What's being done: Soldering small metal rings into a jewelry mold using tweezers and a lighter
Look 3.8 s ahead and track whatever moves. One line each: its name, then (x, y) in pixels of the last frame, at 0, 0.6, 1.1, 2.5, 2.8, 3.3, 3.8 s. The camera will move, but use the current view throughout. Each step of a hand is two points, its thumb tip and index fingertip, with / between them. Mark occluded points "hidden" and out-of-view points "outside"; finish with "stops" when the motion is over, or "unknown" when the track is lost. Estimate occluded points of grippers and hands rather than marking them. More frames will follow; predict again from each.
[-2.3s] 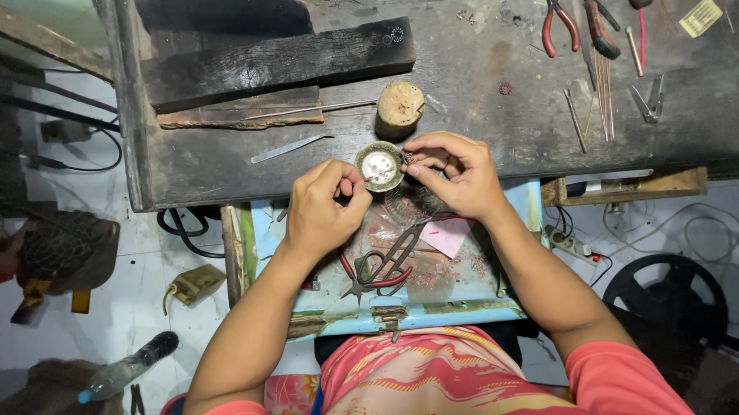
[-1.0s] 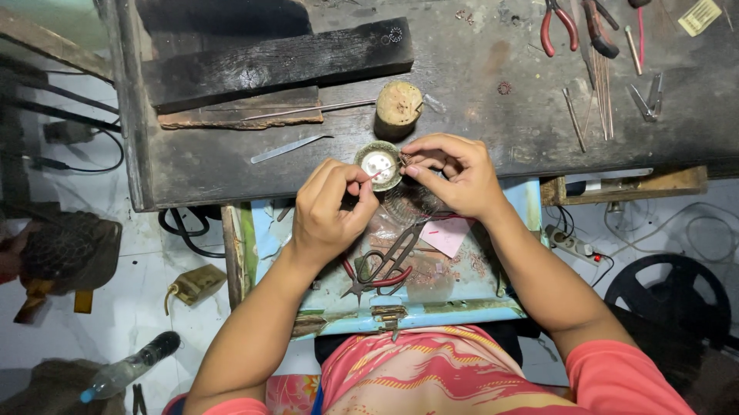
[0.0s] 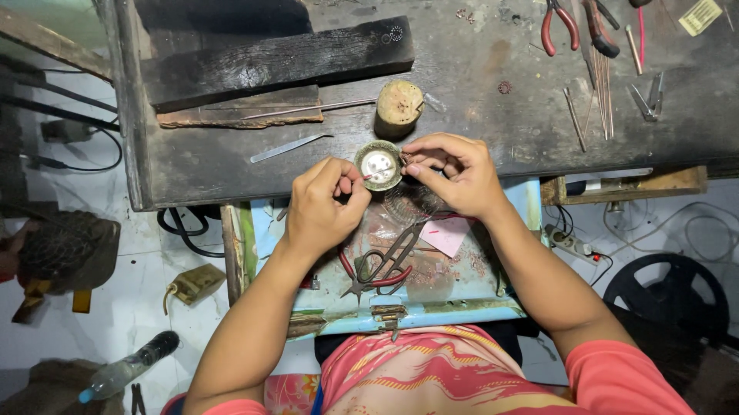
thin red-handled applicator stick: (368, 176) (375, 173) (379, 174) (364, 172) (362, 170) (348, 176) hidden
left hand: (358, 181)/(354, 185) (362, 178)/(361, 180) (365, 181)/(365, 181) (353, 176)/(349, 177) (351, 167)/(344, 171) (326, 159)/(324, 185) (327, 155)/(328, 177)
right hand: (410, 167)/(409, 151) (409, 169)/(408, 152) (410, 168)/(408, 154) (408, 171)/(409, 153) (409, 171)/(409, 153) (299, 66)/(293, 55) (238, 67)/(234, 55)

